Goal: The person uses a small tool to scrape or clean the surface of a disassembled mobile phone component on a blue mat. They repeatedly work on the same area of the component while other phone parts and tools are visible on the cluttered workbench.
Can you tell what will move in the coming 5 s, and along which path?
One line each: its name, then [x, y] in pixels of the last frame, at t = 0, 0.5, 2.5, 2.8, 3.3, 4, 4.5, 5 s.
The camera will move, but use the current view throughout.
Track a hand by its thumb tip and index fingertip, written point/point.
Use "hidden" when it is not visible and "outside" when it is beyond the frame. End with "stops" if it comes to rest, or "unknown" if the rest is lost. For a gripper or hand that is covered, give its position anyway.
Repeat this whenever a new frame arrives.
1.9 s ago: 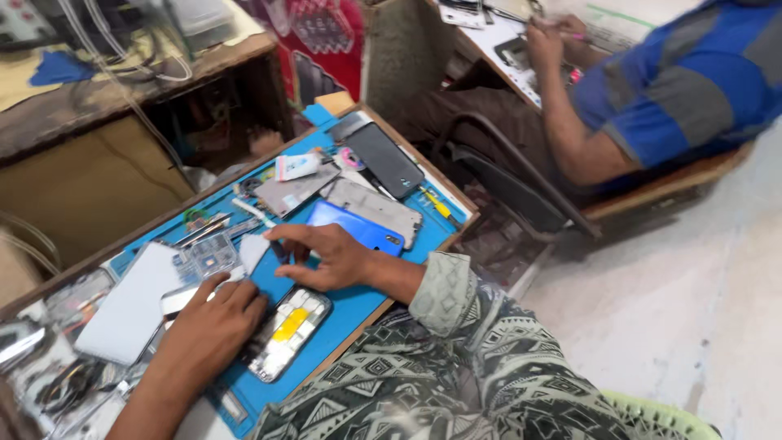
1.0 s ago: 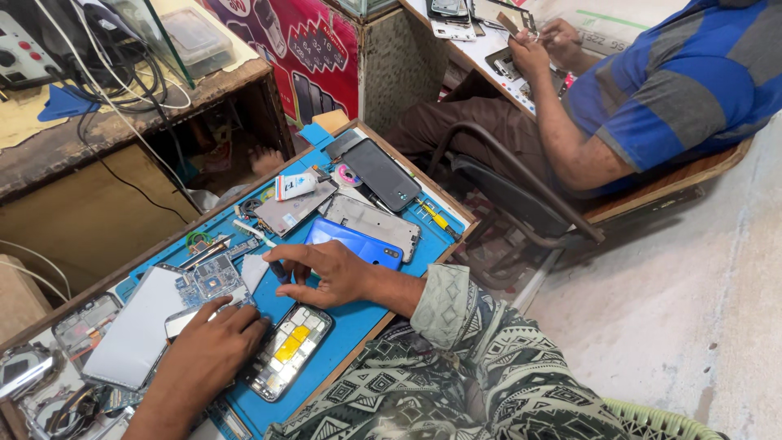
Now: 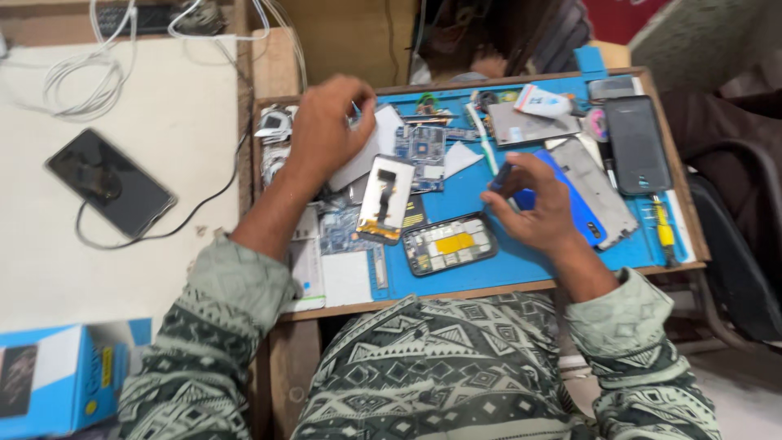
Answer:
left hand: [372, 107]/[369, 102] [353, 114]/[353, 107] [227, 62]/[215, 55] [277, 103]/[267, 88] [287, 107]/[274, 101] [284, 110]/[277, 100] [438, 184]/[430, 153] [452, 248]/[455, 215]

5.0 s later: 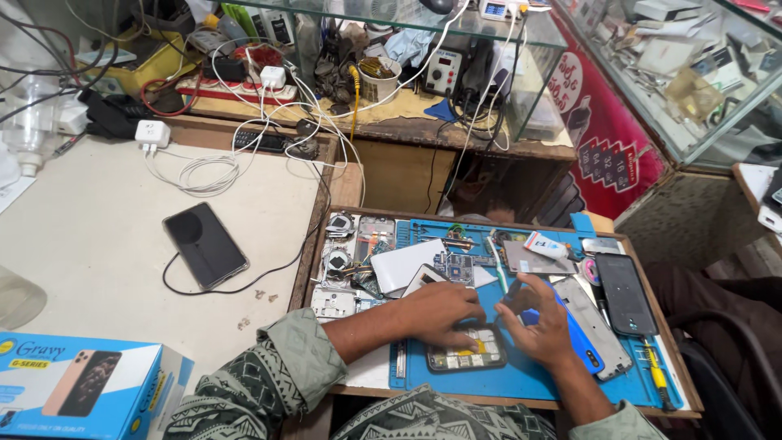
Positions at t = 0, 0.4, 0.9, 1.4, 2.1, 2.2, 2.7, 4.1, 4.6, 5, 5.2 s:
right hand: [499, 309]/[522, 274] [498, 310]/[516, 276] [486, 312]/[503, 273] [499, 308]/[524, 277] [499, 308]/[528, 276] [500, 309]/[527, 276] [501, 312]/[521, 276] [497, 315]/[504, 279] stops

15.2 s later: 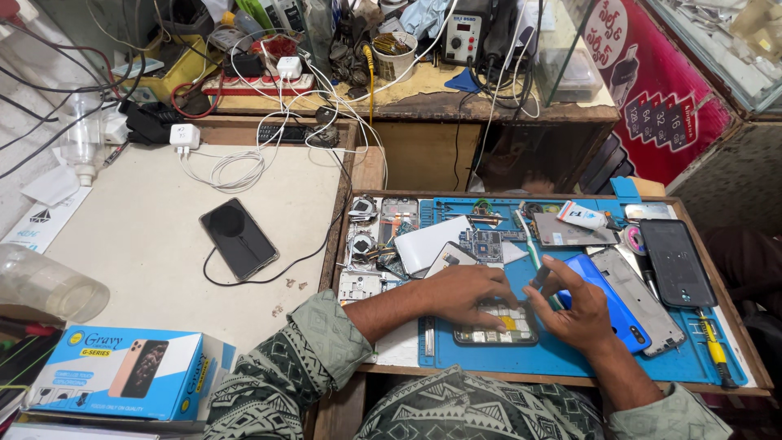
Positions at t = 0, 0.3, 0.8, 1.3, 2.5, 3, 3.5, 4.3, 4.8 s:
left hand: [501, 334]/[511, 308] [501, 334]/[511, 308] [503, 320]/[506, 303] [524, 353]/[535, 341] [555, 396]/[559, 384] [532, 374]/[534, 363] [516, 321]/[504, 312] [498, 342]/[504, 326] [498, 342]/[503, 324]
right hand: [528, 293]/[546, 258] [528, 293]/[546, 258] [528, 293]/[546, 257] [528, 293]/[548, 257] [526, 295]/[544, 255] [526, 296]/[542, 257] [527, 297]/[544, 258] [527, 293]/[555, 257] [526, 298]/[539, 279]

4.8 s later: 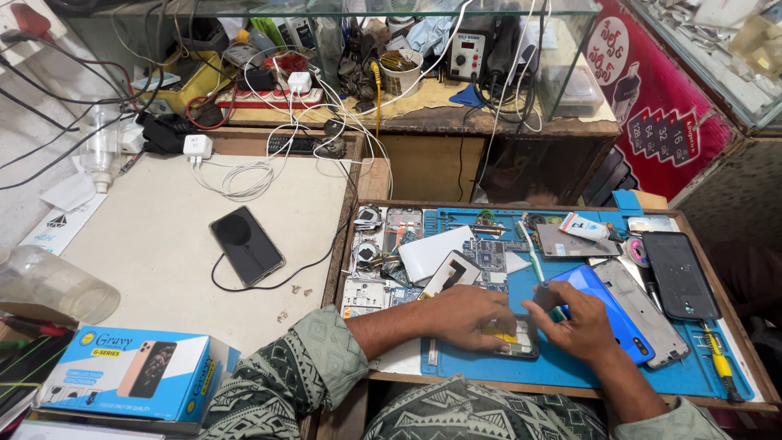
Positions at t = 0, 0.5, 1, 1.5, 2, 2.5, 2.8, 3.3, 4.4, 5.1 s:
left hand: [501, 351]/[506, 333] [507, 345]/[511, 327] [527, 327]/[523, 306] [531, 313]/[527, 307] [534, 318]/[533, 310] [536, 321]/[537, 311] [537, 321]/[536, 310] [537, 322]/[541, 308] [535, 323]/[540, 309] [535, 324]/[530, 312]
right hand: [529, 308]/[541, 290] [531, 306]/[553, 264] [531, 306]/[549, 266] [529, 306]/[556, 265] [532, 300]/[560, 280] [538, 297]/[557, 272] [541, 295]/[561, 273] [550, 290]/[568, 282] [547, 285]/[572, 294] [540, 286]/[568, 288]

